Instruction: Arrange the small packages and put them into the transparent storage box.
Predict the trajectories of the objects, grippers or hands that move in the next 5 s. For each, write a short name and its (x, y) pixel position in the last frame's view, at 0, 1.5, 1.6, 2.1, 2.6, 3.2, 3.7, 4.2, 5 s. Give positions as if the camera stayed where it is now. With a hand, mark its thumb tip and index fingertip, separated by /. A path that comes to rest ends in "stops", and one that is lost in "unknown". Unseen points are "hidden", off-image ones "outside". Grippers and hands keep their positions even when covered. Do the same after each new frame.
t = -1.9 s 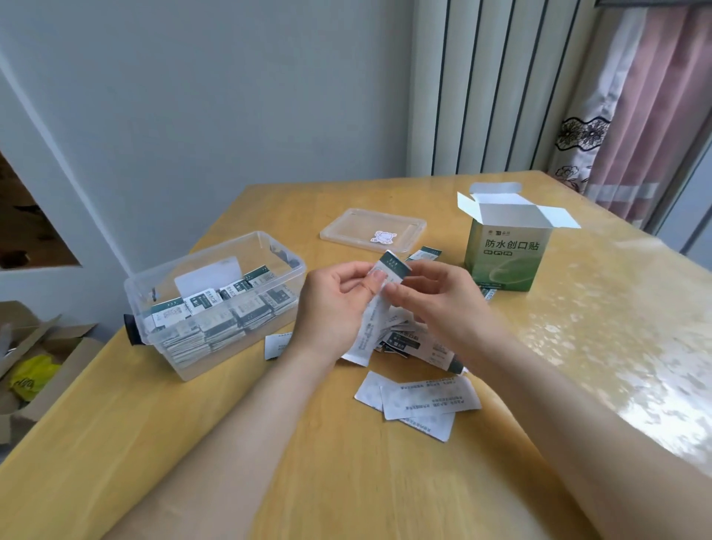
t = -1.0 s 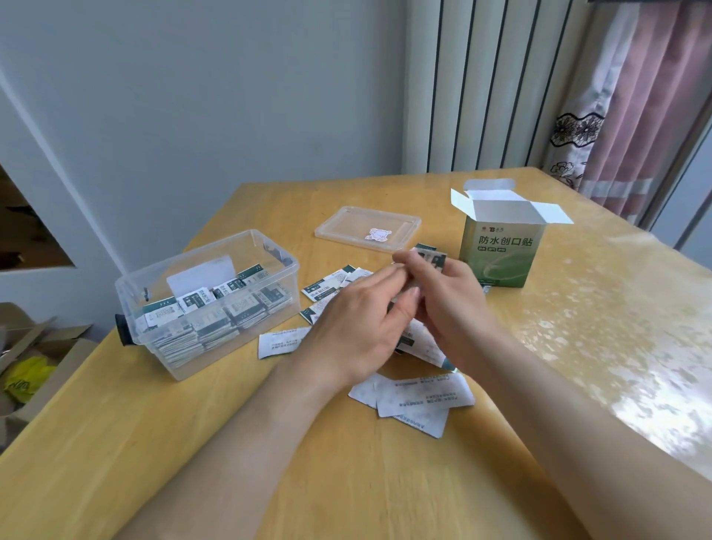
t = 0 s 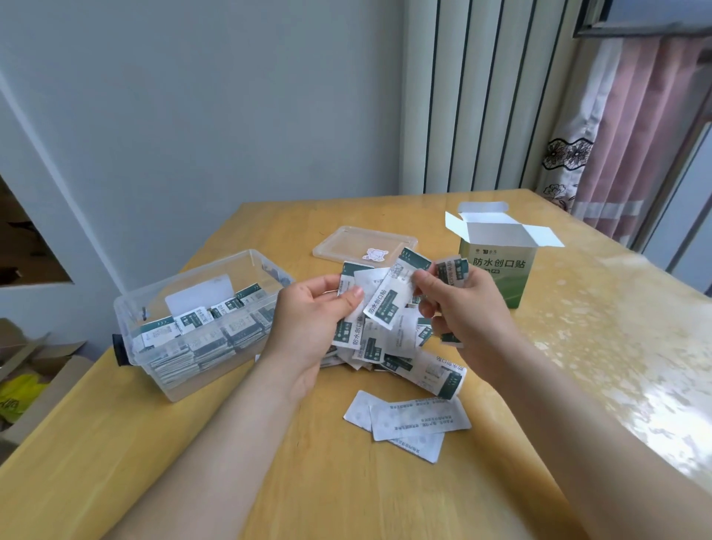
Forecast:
stack of green and white bandage packets: (452, 287) (384, 315) (384, 317) (426, 319) (437, 300) (414, 326) (422, 335) (398, 314) (389, 323)
left hand: (362, 293)/(355, 283) (375, 288)/(375, 269) (374, 296)/(374, 264) (388, 312)/(388, 277) (358, 301)/(362, 305) (401, 307)/(402, 308) (447, 374)/(421, 288) (433, 376)/(428, 292) (353, 272)/(374, 289)
right hand: (413, 273)/(420, 285) (387, 265)/(354, 295) (376, 272)/(356, 303) (402, 296)/(390, 270) (408, 303)/(421, 299) (402, 255)/(375, 292) (392, 302)/(391, 296) (376, 334)/(376, 332) (391, 341)/(393, 350)

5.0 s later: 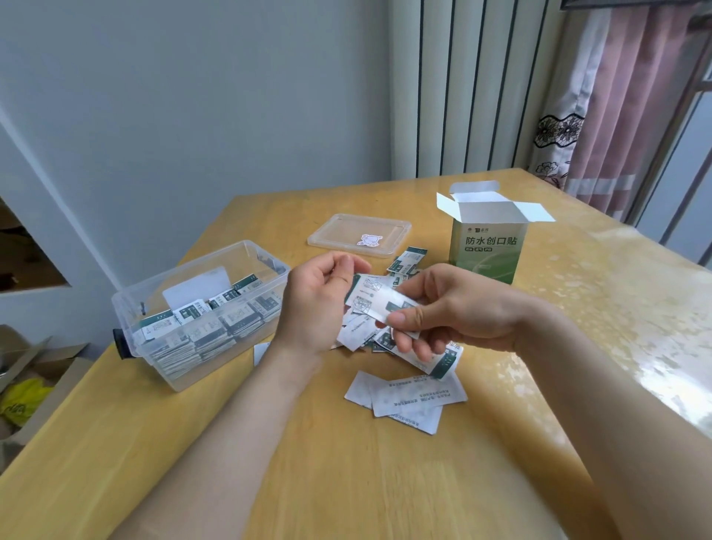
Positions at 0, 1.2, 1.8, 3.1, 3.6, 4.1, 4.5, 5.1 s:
stack of green and white bandage packets: (384, 304) (384, 302) (385, 295) (201, 301) (208, 305) (227, 299) (229, 296) hidden
left hand: (347, 256)/(369, 271) (426, 350)/(400, 223) (424, 340)/(414, 265) (156, 304)/(198, 310) (153, 303)/(197, 307) (177, 291)/(208, 306) (171, 292)/(209, 302) (393, 333)/(357, 301)
right hand: (387, 321)/(389, 329) (367, 289)/(383, 292) (373, 285)/(366, 295) (211, 308)/(222, 280) (211, 306)/(228, 280) (239, 278)/(238, 273) (243, 255)/(227, 261) (398, 341)/(408, 287)

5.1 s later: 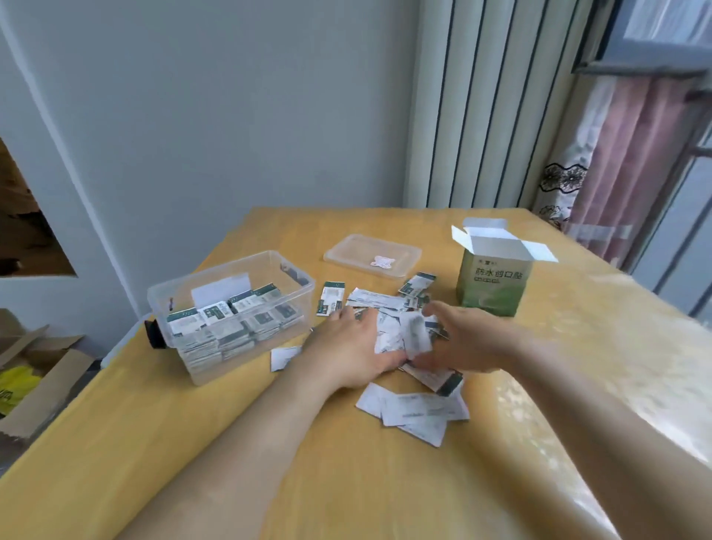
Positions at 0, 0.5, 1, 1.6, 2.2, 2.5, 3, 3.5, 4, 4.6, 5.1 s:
stack of green and white bandage packets: (415, 332) (415, 318) (417, 304) (410, 310) (460, 305) (452, 317) (428, 315) (452, 303) (447, 301) (442, 313) (460, 315)
left hand: (405, 350)/(371, 317) (379, 316)/(386, 316) (378, 280)/(387, 295) (383, 279)/(387, 285) (395, 347)/(376, 325) (371, 320)/(375, 322) (406, 317)/(404, 297) (406, 318)/(393, 287) (399, 298)/(398, 292) (411, 311)/(411, 312) (380, 284)/(399, 247)
right hand: (410, 358)/(421, 309) (414, 315)/(412, 319) (432, 302)/(433, 299) (416, 294)/(400, 307) (458, 275)/(437, 281) (431, 295)/(421, 300) (403, 305)/(394, 305) (429, 284)/(429, 291) (426, 291)/(427, 301) (434, 287)/(418, 296) (451, 286)/(433, 295)

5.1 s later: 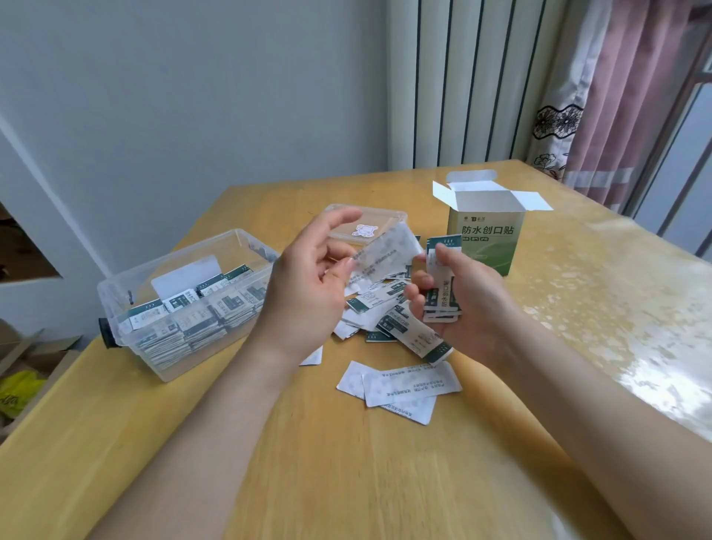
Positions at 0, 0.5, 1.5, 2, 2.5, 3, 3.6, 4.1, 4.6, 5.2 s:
stack of green and white bandage packets: (443, 279) (432, 278) (473, 250) (461, 247) (456, 264) (419, 276) (404, 270) (422, 277) (415, 270) (396, 290)
left hand: (348, 253)/(363, 209) (411, 274)/(414, 237) (385, 301)/(389, 305) (364, 273)/(367, 269) (329, 244)/(325, 232) (392, 262)/(391, 254) (409, 276)/(401, 258) (367, 252)/(366, 245) (386, 264)/(381, 263) (397, 246)/(404, 236)
right hand: (432, 248)/(412, 260) (424, 251)/(408, 258) (448, 257)/(437, 261) (427, 240)/(426, 257) (419, 257)/(426, 259) (420, 217)/(379, 245) (393, 245)/(366, 271) (409, 258)/(392, 263) (399, 223)/(371, 247) (388, 233)/(345, 260)

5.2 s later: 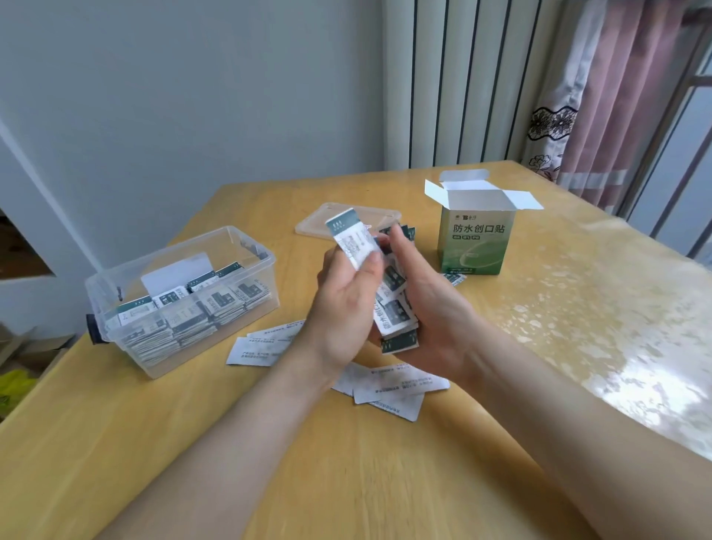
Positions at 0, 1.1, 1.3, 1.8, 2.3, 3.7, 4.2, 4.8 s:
stack of green and white bandage packets: (386, 287) (392, 315) (384, 286) (393, 282) (370, 278) (189, 222) (208, 223) (208, 279)
left hand: (387, 242)/(394, 233) (408, 353)/(433, 235) (394, 330)/(399, 252) (418, 338)/(409, 261) (346, 237)/(349, 226) (174, 162)/(191, 193) (186, 200)/(185, 203) (162, 285)/(221, 285)
right hand: (379, 230)/(336, 257) (356, 305)/(342, 303) (361, 304)/(361, 312) (376, 301)/(375, 296) (349, 274)/(336, 280) (168, 232)/(187, 213) (216, 237)/(232, 232) (223, 273)/(212, 255)

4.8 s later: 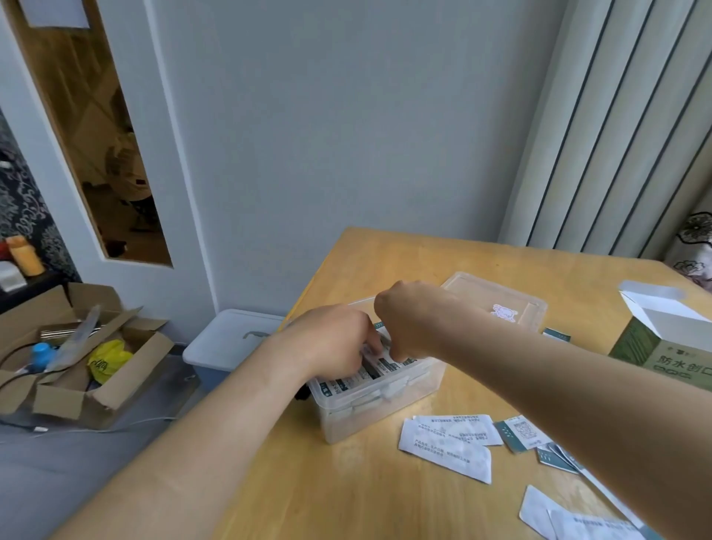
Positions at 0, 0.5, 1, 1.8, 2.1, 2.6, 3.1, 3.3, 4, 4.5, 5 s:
stack of green and white bandage packets: (382, 346) (381, 346) (410, 353) hidden hidden hidden hidden hidden hidden hidden hidden
stack of green and white bandage packets: hidden hidden hidden hidden hidden (614, 467) (589, 447) (612, 417) (644, 412) (642, 392) (644, 420)
left hand: (342, 343)/(386, 352) (363, 346)/(385, 354) (406, 351)/(398, 352) (423, 354)/(409, 343) (487, 337)/(494, 335) (624, 513)/(601, 457) (536, 425)/(537, 381) (571, 403)/(573, 353) (603, 439)/(574, 390) (614, 417)/(601, 383) (619, 428)/(613, 381)
right hand: (396, 344)/(395, 326) (389, 351)/(401, 334) (433, 323)/(442, 329) (435, 310)/(447, 322) (539, 404)/(533, 367) (606, 458)/(594, 414) (593, 456)/(591, 448) (600, 427)/(580, 417) (658, 432)/(631, 418) (643, 402)/(652, 434) (620, 392)/(599, 399)

